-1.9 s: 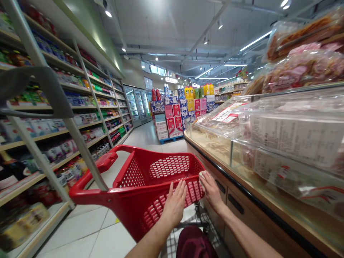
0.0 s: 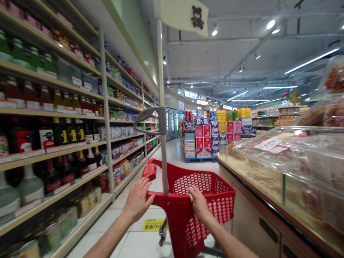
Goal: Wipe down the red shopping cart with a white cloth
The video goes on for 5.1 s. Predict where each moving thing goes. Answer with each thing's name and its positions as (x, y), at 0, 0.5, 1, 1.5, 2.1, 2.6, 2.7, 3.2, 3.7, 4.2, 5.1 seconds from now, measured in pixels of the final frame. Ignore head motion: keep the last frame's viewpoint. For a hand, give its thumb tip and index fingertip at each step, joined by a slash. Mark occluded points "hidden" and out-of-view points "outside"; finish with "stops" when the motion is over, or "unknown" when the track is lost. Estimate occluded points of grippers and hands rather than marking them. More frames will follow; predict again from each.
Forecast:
red shopping cart: (188, 199) (185, 198) (182, 196) (185, 198) (181, 196) (179, 198) stops
white cloth: (191, 193) (177, 138) (193, 184) (198, 181) (193, 177) (165, 181) (186, 186) (186, 184) (186, 183) (178, 182) (193, 182)
left hand: (152, 195)/(153, 186) (170, 197)/(168, 198) (177, 191)/(174, 182) (176, 184)/(172, 177) (194, 179)/(192, 172) (165, 182)/(169, 178) (177, 184)/(183, 179) (184, 185)/(184, 182) (177, 189)/(183, 178) (172, 189)/(177, 178) (190, 187)/(194, 179)
right hand: (193, 195)/(187, 190) (182, 155)/(173, 148) (198, 191)/(190, 184) (201, 185)/(194, 179) (194, 187)/(192, 169) (200, 193)/(195, 177) (200, 194)/(194, 178) (203, 196)/(195, 181) (204, 196)/(196, 180) (204, 192)/(202, 175) (209, 185)/(207, 173)

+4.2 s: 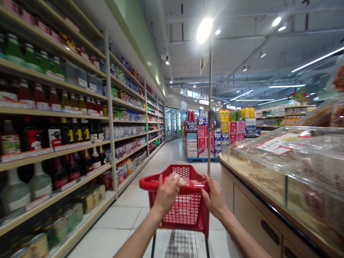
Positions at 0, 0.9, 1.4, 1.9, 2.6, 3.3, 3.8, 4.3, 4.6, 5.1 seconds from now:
red shopping cart: (179, 196) (178, 196) (180, 196) (184, 196) (180, 196) (186, 195) (200, 184) (193, 183) (186, 185) (191, 190)
white cloth: (178, 181) (194, 181) (180, 180) (159, 180) (187, 182) (163, 182) (180, 182) (198, 183) (202, 186) (188, 190)
left hand: (172, 187)/(178, 177) (190, 186)/(194, 179) (175, 185)/(179, 177) (164, 184)/(167, 176) (178, 187)/(183, 180) (161, 182)/(165, 178) unknown
right hand: (204, 191)/(202, 175) (210, 184)/(208, 173) (206, 185)/(204, 173) (205, 186)/(203, 176) (199, 185)/(196, 175) (207, 182)/(204, 173) (211, 175)/(210, 171) (217, 185)/(214, 183) (232, 181)/(225, 183) (239, 184)/(235, 182)

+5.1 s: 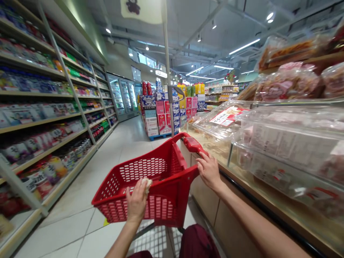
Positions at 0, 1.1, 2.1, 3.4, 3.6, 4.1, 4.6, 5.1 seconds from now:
red shopping cart: (150, 185) (156, 180) (155, 180) stops
white cloth: (147, 185) (122, 197) (146, 188) (194, 153) (200, 151) (202, 155) (194, 172) (189, 184)
left hand: (153, 188)/(157, 178) (117, 208)/(123, 195) (138, 199)/(141, 184) (146, 197)/(150, 182) stops
right hand: (198, 164)/(195, 161) (178, 171)/(177, 173) (169, 184)/(165, 178) (197, 158)/(191, 155) (200, 156)/(194, 152) (201, 168)/(196, 159) (197, 179)/(191, 170) (192, 185)/(186, 178)

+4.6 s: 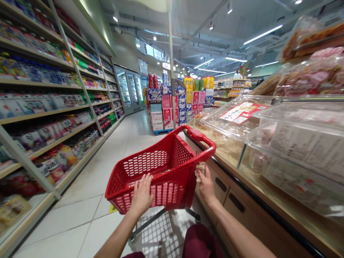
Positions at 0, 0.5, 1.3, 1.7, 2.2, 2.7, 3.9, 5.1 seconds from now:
red shopping cart: (159, 174) (157, 174) (156, 174) (155, 175) (156, 176) (153, 176) (145, 176) (140, 178)
white cloth: (200, 171) (193, 182) (179, 180) (167, 189) (131, 204) (108, 210) (168, 188) (174, 167)
right hand: (202, 178)/(197, 169) (197, 183)/(191, 176) (181, 180)/(175, 175) (168, 189)/(163, 183) (132, 209)/(128, 205) (112, 223)/(107, 218) (166, 186)/(164, 185) (182, 162)/(176, 158)

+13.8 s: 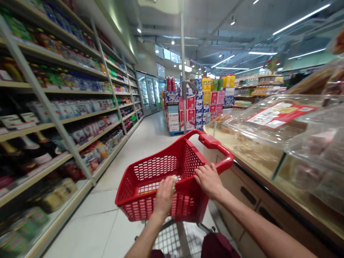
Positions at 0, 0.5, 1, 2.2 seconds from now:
red shopping cart: (168, 181) (173, 181) (176, 178) (173, 179)
white cloth: (175, 179) (158, 184) (154, 184) (184, 173)
left hand: (171, 188)/(174, 178) (147, 196)/(152, 185) (143, 195)/(150, 186) (172, 188)/(171, 179)
right hand: (197, 174)/(197, 171) (195, 175)/(193, 172) (199, 174)/(196, 171) (184, 183)/(178, 178)

